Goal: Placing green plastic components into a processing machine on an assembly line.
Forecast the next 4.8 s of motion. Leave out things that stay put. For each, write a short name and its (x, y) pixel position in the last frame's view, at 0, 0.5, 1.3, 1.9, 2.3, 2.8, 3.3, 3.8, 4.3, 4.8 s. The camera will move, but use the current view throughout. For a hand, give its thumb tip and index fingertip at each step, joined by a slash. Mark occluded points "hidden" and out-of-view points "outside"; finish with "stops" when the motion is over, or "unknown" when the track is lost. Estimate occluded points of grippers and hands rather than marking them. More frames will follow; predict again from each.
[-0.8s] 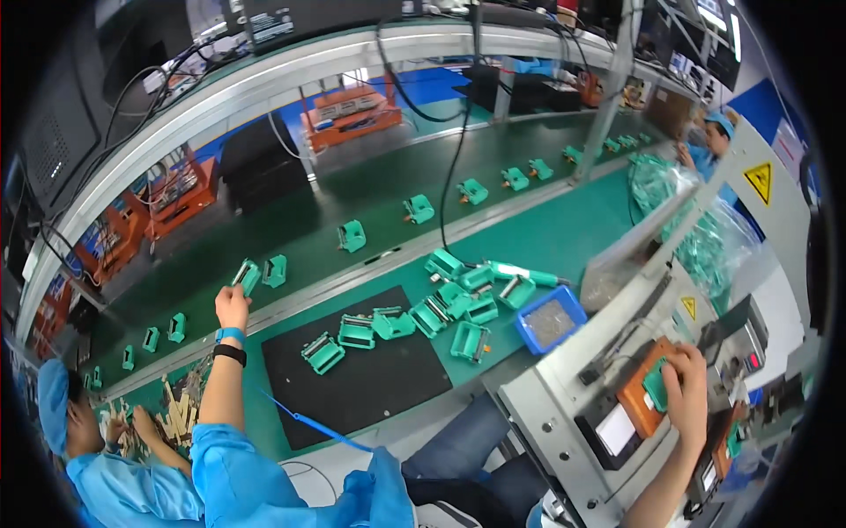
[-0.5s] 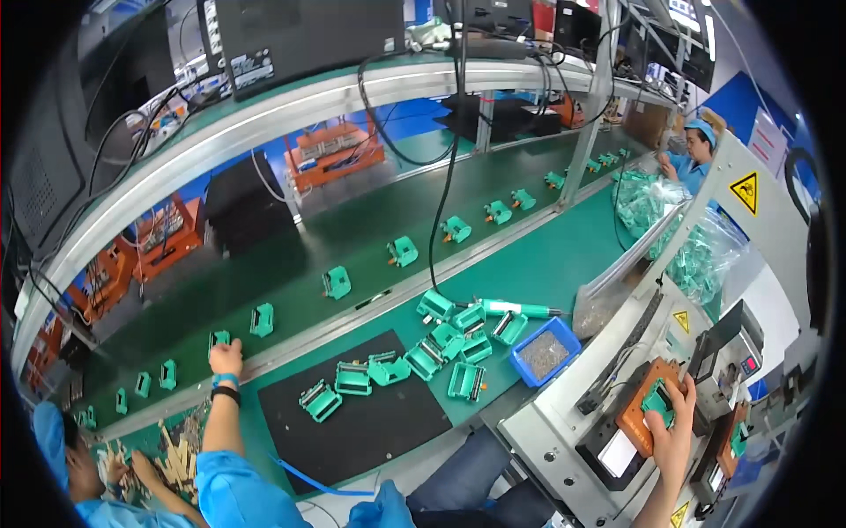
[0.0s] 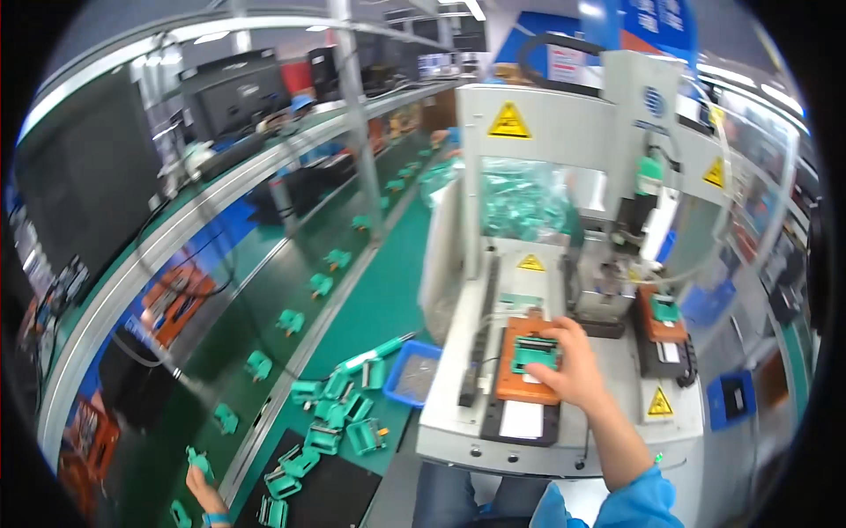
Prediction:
green plastic component: (200, 463) (573, 464) (689, 449) (699, 470) (697, 463) (708, 421) (670, 363) (684, 361) hidden hidden
green plastic component: (534, 354) (540, 292) stops
green plastic component: (664, 310) (664, 310) (664, 310) (664, 310) (664, 310) (654, 367) (583, 445) (184, 473) (192, 501) (169, 525)
green plastic component: (226, 418) (226, 418) (226, 418) (226, 418) (226, 418) (226, 418) (226, 418) (226, 418) (226, 418) (221, 452)
left hand: (195, 466)/(193, 460) (488, 503)/(510, 465) (622, 439)/(635, 398) (643, 366)/(634, 340) (661, 363)/(645, 351) (640, 369)/(628, 370) (522, 439)/(510, 453) (183, 487)/(195, 493) (206, 477)/(204, 486) (232, 465)/(227, 472)
right hand: (535, 370)/(548, 335) (524, 481)/(525, 431) (681, 445)/(682, 432) (696, 462)/(697, 448) (690, 456)/(691, 441) (705, 415)/(711, 394) (672, 355)/(668, 343) (689, 351)/(686, 339) unknown

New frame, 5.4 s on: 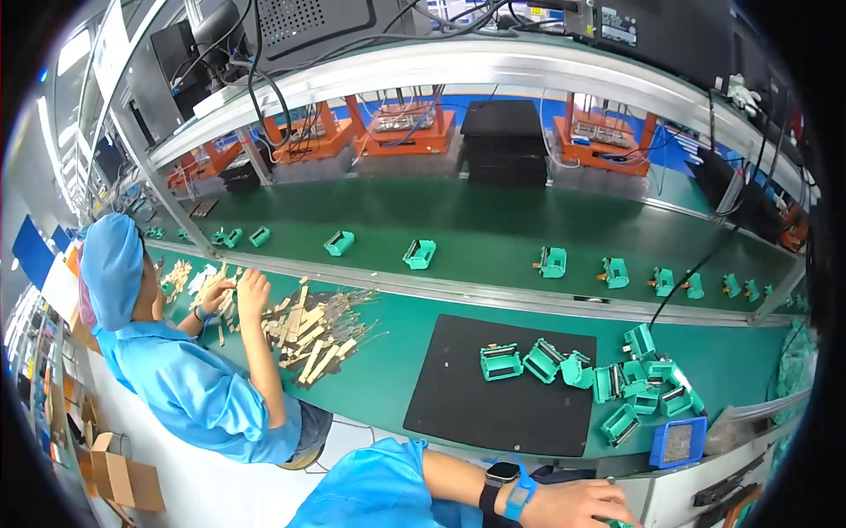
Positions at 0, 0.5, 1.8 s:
green plastic component: (619, 524) hidden outside
left hand: outside (587, 524)/(617, 496) (663, 527)/(697, 494)
right hand: outside/(626, 524) (616, 524)/(624, 519) outside

